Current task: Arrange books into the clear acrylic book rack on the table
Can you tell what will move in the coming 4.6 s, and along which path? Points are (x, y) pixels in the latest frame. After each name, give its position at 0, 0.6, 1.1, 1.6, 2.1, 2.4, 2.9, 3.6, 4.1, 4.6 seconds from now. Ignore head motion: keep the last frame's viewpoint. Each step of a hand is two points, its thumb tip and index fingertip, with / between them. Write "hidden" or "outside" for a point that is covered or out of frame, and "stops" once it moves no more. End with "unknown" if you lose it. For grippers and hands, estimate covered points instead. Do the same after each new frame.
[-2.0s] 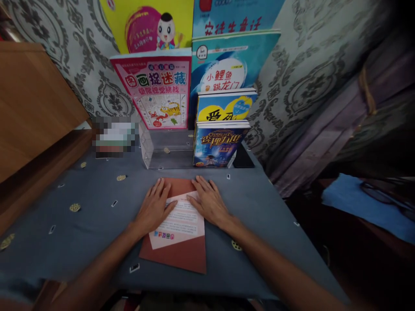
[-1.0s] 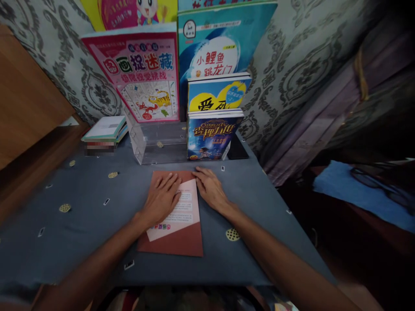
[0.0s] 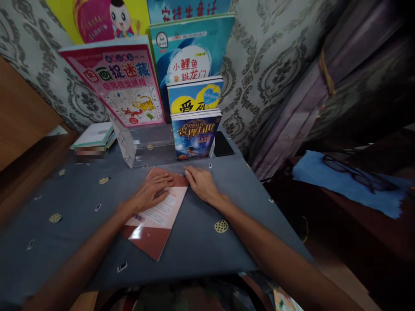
thin picture puzzle book with reddish-brown border: (157, 210) (145, 210) (147, 208) (147, 208) (146, 209) (146, 214) (158, 201) (162, 194) (162, 194) (163, 198)
left hand: (169, 192)/(175, 185) (180, 201)/(176, 199) (180, 198)/(177, 201) (178, 197)/(176, 201) (182, 201)/(177, 201) (158, 200)/(159, 193) (149, 200)/(146, 191) (154, 192)/(151, 186) (157, 197)/(157, 193) (180, 228)/(180, 216)
right hand: (186, 172)/(181, 170) (187, 174)/(182, 184) (188, 175)/(179, 178) (187, 176)/(178, 178) (183, 186)/(186, 195) (182, 192)/(184, 198) (178, 178)/(172, 174) (177, 174)/(174, 165) (178, 188)/(174, 177) (180, 201)/(172, 201)

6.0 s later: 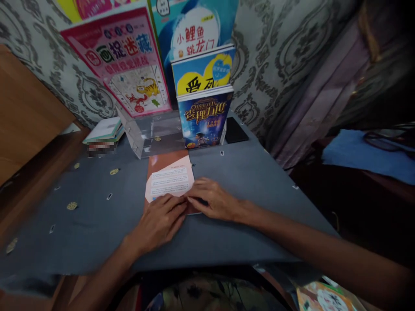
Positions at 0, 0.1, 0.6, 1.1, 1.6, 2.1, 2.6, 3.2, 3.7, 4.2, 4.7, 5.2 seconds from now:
thin picture puzzle book with reddish-brown border: (170, 181) (169, 182) (170, 183) (172, 189) (173, 189) (173, 190) (173, 190) (172, 187) stops
left hand: (183, 214)/(190, 206) (182, 212)/(190, 206) (160, 175)/(158, 163) (166, 170)/(166, 163) (167, 169)/(167, 160) (165, 168)/(163, 159) (158, 167)/(162, 160) (159, 167)/(162, 160) (159, 168)/(162, 160) (159, 168)/(161, 160) (159, 168)/(162, 160) (139, 188)/(154, 181)
right hand: (189, 198)/(184, 203) (187, 199)/(183, 202) (180, 184)/(177, 171) (173, 174)/(171, 162) (172, 173)/(171, 160) (172, 172)/(175, 158) (162, 173)/(160, 160) (175, 180)/(175, 163) (186, 219)/(175, 195) (147, 277)/(140, 236) (170, 264)/(161, 227) (202, 234)/(187, 210)

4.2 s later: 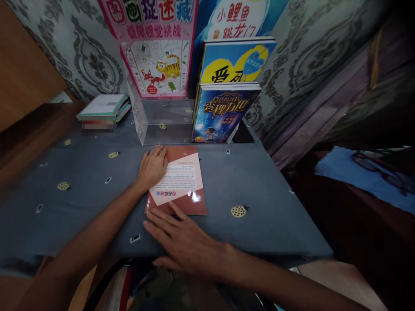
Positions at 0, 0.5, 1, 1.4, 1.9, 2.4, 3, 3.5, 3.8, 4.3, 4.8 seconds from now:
thin picture puzzle book with reddish-brown border: (175, 178) (177, 179) (177, 178) (179, 179) (190, 176) (173, 163) (174, 190) stops
left hand: (166, 157)/(168, 149) (166, 157)/(168, 149) (144, 175)/(159, 170) (150, 184)/(168, 186) (162, 170)/(168, 170) (177, 112)/(162, 129) (175, 160)/(177, 155) (179, 160)/(183, 151) (198, 169)/(205, 162) (202, 174)/(216, 169) (203, 173)/(213, 170)
right hand: (154, 264)/(146, 224) (175, 252)/(167, 216) (207, 226)/(195, 203) (208, 227)/(198, 202) (219, 208)/(207, 192) (220, 170)/(207, 173) (208, 161)/(204, 155) (215, 163)/(207, 163) (217, 159)/(213, 167) (221, 157)/(212, 163) (216, 167)/(211, 172)

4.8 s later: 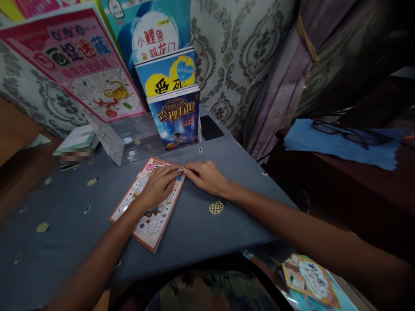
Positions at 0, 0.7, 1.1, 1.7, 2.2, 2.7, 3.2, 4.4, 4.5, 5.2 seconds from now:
thin picture puzzle book with reddish-brown border: (150, 201) (151, 201) (144, 191) (143, 191) (143, 191) (145, 193) (155, 195) (152, 196) (152, 196) (155, 195)
left hand: (174, 179)/(184, 173) (183, 186)/(184, 173) (175, 188)/(181, 181) (179, 183)/(177, 184) (180, 184)/(179, 183) (148, 177)/(148, 171) (150, 180)/(143, 183) (164, 232)/(172, 223) (165, 231)/(171, 222) (157, 204)/(162, 192)
right hand: (184, 170)/(182, 176) (186, 167)/(183, 171) (185, 167)/(180, 171) (185, 167)/(179, 172) (182, 176)/(180, 180) (181, 179)/(180, 184) (179, 169)/(174, 167) (170, 209)/(164, 213) (170, 212)/(165, 217) (166, 227)/(161, 217)

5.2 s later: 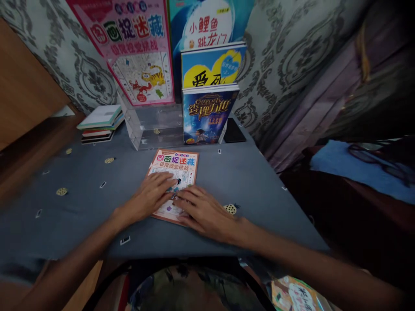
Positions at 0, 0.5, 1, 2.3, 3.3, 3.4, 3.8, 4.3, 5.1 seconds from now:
thin picture puzzle book with reddish-brown border: (171, 184) (168, 185) (167, 185) (164, 174) (160, 158) (160, 158) (162, 156) (160, 153) (123, 52)
left hand: (172, 193)/(178, 183) (165, 169)/(168, 159) (163, 169)/(165, 159) (148, 153)/(151, 152) (125, 149)/(136, 146) (125, 150)/(136, 146) (126, 149)/(138, 148) (128, 149)/(134, 146) (84, 60)/(94, 79)
right hand: (178, 216)/(174, 206) (181, 176)/(187, 155) (177, 218)/(182, 179) (184, 146)/(171, 153) (186, 164)/(182, 169) (185, 164)/(182, 169) (186, 162)/(182, 167) (188, 159)/(184, 157) (168, 62)/(163, 66)

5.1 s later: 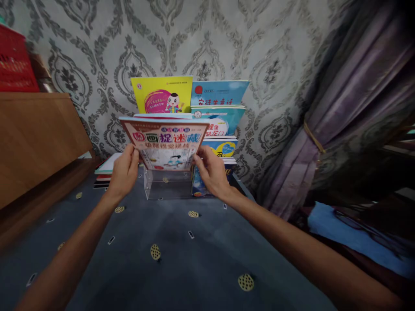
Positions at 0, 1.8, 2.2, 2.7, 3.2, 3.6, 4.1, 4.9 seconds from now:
thin picture puzzle book with reddish-brown border: (167, 147) (164, 135) stops
left hand: (141, 149)/(142, 158) (141, 134)/(144, 142) (144, 140)/(143, 134) (147, 133)/(148, 133) (147, 127)/(149, 133) (147, 127)/(148, 134) (144, 118)/(149, 126) (147, 120)/(149, 121)
right hand: (195, 155)/(191, 155) (189, 136)/(187, 136) (191, 129)/(189, 115) (188, 128)/(183, 114) (186, 131)/(182, 114) (184, 130)/(174, 108) (184, 130)/(177, 112) (185, 130)/(179, 117)

